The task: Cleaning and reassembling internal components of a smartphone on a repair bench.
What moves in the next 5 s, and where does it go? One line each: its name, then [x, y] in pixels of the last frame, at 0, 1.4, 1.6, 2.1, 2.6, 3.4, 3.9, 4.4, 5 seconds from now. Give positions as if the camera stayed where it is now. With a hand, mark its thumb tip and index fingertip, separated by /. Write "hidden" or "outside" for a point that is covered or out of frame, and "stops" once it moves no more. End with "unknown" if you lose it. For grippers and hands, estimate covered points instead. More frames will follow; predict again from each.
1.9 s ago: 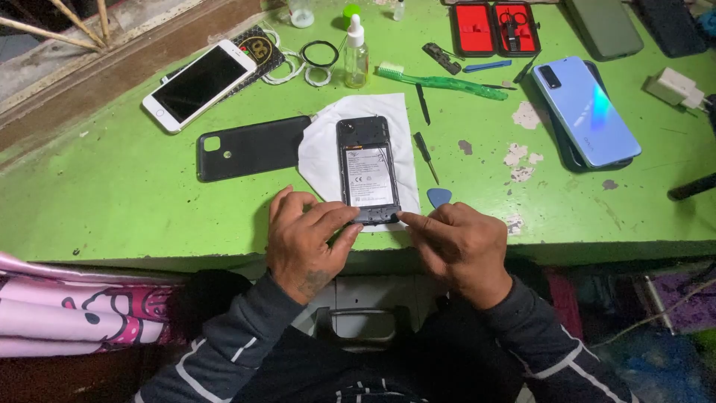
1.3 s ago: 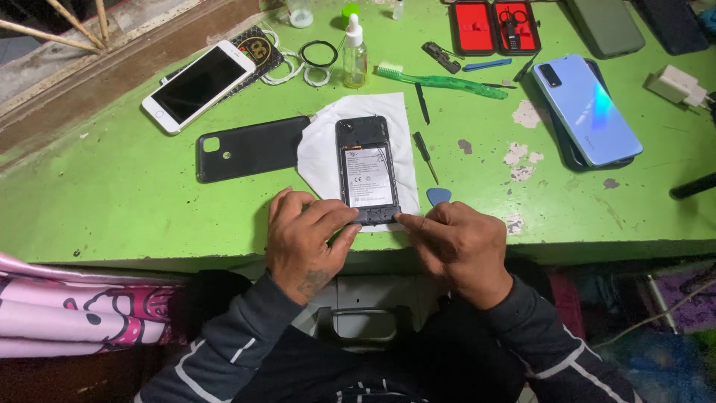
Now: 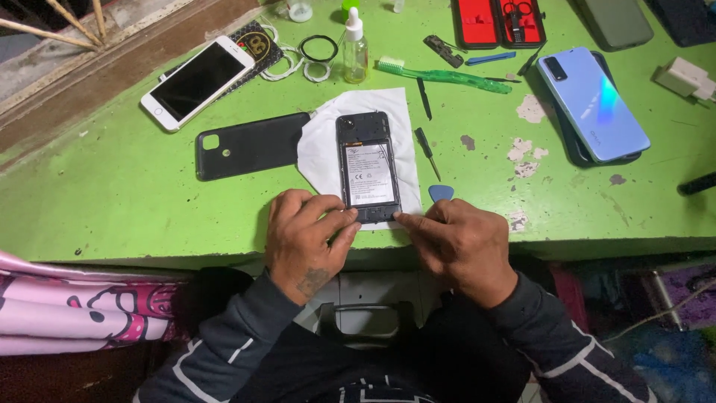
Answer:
small black screwdriver: [427, 151] [427, 151] [427, 151] [427, 151] [423, 140] [453, 118] [418, 175] [393, 203] [388, 206]
left hand: [357, 220]/[353, 218] [364, 213]/[381, 218] [366, 216]/[379, 217] [369, 217]/[381, 216] [369, 217]/[379, 216] [366, 218]/[376, 217] [367, 218]/[379, 215] [371, 218]/[375, 217] [358, 223]/[363, 220]
right hand: [412, 223]/[403, 223] [417, 224]/[407, 219] [444, 205]/[434, 193] [439, 157]/[435, 143] [425, 150]/[427, 132] [458, 126]/[449, 90] [419, 173]/[433, 148] [398, 206]/[408, 189] [401, 208]/[404, 192]

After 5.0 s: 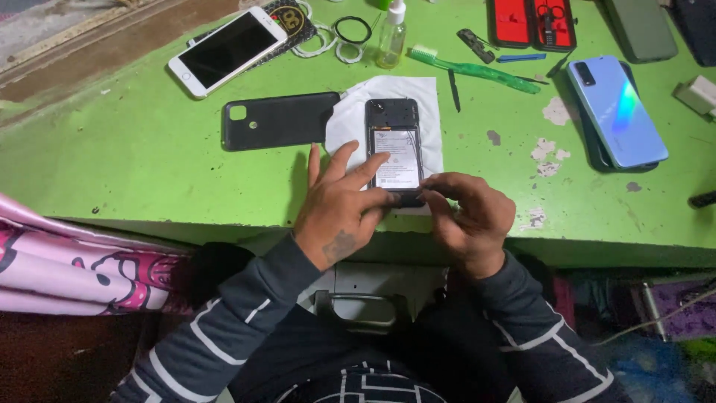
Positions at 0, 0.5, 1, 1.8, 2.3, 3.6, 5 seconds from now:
small black screwdriver: [424, 189] [427, 187] [475, 155] [425, 183] [418, 182] [411, 184] [508, 122]
left hand: [384, 206]/[388, 205] [384, 212]/[384, 209] [385, 207]/[384, 209] [397, 197]/[392, 196] [401, 197]/[404, 181] [402, 198]/[404, 190] [391, 178]/[395, 175]
right hand: [432, 194]/[438, 178] [433, 191]/[440, 176] [478, 150]/[497, 131] [422, 188]/[431, 173] [422, 185]/[419, 165] [425, 185]/[406, 177] [509, 109]/[522, 73]

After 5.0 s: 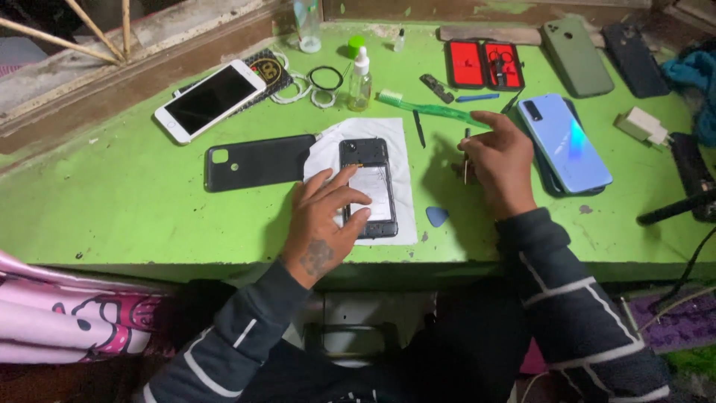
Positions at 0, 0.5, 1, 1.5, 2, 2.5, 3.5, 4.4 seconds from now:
dark purple phone back cover: [260, 162] [260, 162] [260, 162] [260, 162] [260, 162] [260, 162] [260, 162] [240, 167]
small black screwdriver: [467, 154] [451, 151] stops
left hand: [364, 210]/[367, 207] [310, 189]/[314, 191] [331, 338]/[334, 338] [333, 341]/[335, 336] [336, 339]/[338, 328] [339, 343]/[342, 334] [265, 267]/[268, 249] [189, 206]/[195, 200]
right hand: [468, 142]/[476, 111] [443, 151]/[441, 131] [456, 139]/[456, 121] [476, 133]/[468, 117] [470, 132]/[467, 124] [470, 133]/[465, 128] [473, 132]/[470, 126] [475, 135]/[470, 124]

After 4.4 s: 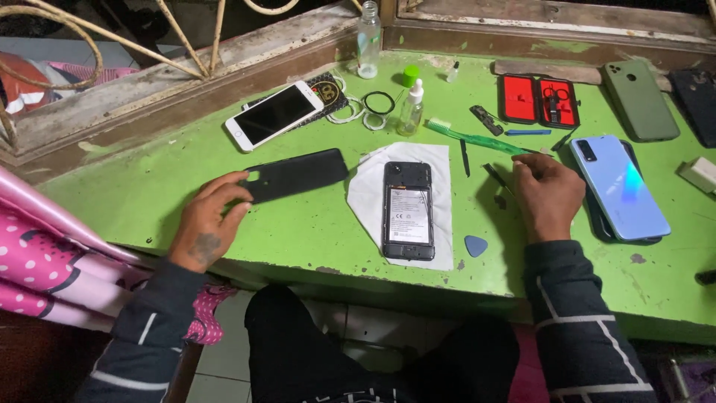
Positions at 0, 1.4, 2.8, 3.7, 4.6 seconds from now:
dark purple phone back cover: [292, 176] [333, 176] [421, 174] [411, 206] [410, 207]
left hand: [244, 205]/[250, 201] [269, 194]/[271, 191] [341, 188]/[340, 154] [406, 262]/[401, 217] [397, 254]/[403, 229]
right hand: [521, 167]/[517, 156] [519, 170]/[516, 160] [445, 207]/[448, 178] [418, 230]/[432, 192] [441, 248]/[442, 229]

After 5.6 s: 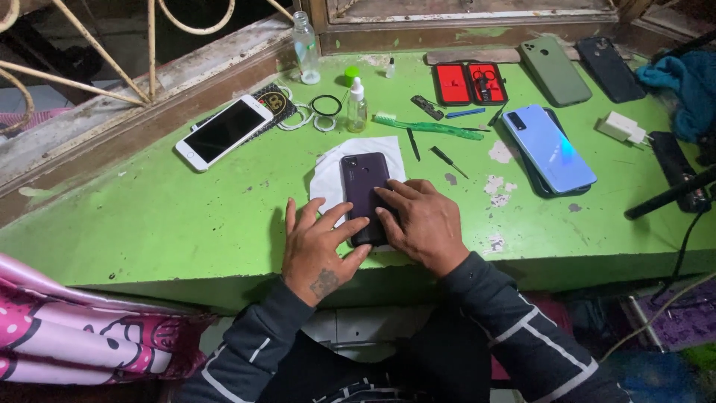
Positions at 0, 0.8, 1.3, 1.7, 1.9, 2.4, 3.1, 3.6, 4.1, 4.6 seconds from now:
black smartphone body: [368, 201] [368, 201] [368, 201] [368, 201] [368, 201] [368, 201] [368, 201] [384, 216] [395, 233] [407, 220]
dark purple phone back cover: [368, 199] [369, 200] [368, 199] [368, 200] [367, 202] [368, 201] [368, 200] [384, 215] [395, 231] [407, 217]
left hand: [366, 246]/[366, 223] [359, 206]/[346, 170] [361, 208]/[347, 173] [362, 210]/[355, 172] [363, 210]/[360, 178] [344, 233]/[339, 212] [336, 223]/[337, 216] stops
right hand: [379, 210]/[378, 192] [374, 201]/[371, 178] [372, 204]/[369, 179] [372, 207]/[365, 179] [373, 207]/[361, 175] [372, 207]/[363, 190] [358, 248]/[350, 201] [403, 268]/[384, 228] [416, 282]/[395, 248] [438, 248]/[428, 238]

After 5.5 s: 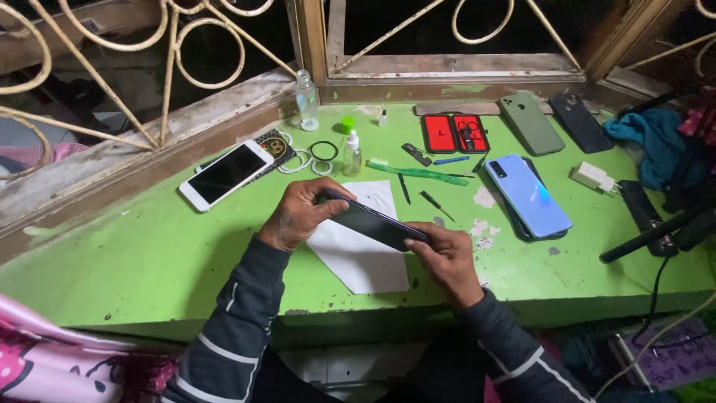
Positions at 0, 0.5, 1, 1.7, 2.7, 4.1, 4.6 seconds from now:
black smartphone body: [373, 222] [355, 211] [347, 203] [382, 199] [377, 197] [370, 236] [357, 225]
dark purple phone back cover: [376, 215] [359, 204] hidden hidden hidden hidden hidden
left hand: [354, 205]/[355, 196] [334, 190]/[335, 183] [312, 178]/[316, 177] [355, 208]/[349, 204] [351, 203]/[346, 199] [339, 191]/[340, 204] [344, 175]/[346, 198]
right hand: [409, 239]/[402, 222] [381, 223]/[377, 221] [388, 212]/[385, 234] [414, 173]/[413, 191] [415, 171]/[398, 193] [355, 218]/[366, 230] [345, 195]/[352, 215]

